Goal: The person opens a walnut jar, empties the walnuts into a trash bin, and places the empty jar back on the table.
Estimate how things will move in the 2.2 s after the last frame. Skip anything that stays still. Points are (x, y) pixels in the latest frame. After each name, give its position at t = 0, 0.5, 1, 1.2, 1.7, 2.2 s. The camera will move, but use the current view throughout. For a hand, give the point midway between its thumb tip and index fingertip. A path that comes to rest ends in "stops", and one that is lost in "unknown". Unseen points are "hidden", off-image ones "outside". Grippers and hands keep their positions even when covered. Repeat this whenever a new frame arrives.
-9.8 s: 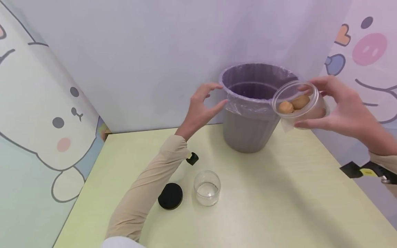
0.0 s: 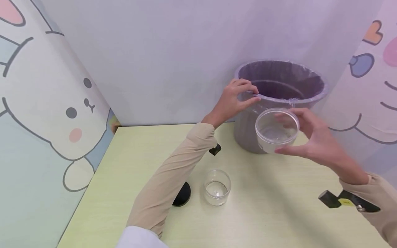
clear plastic jar: (277, 130) (253, 140) (237, 148) (233, 150) (224, 156) hidden
right hand: (283, 134) (258, 143) (242, 150) (237, 152) (227, 156) unknown

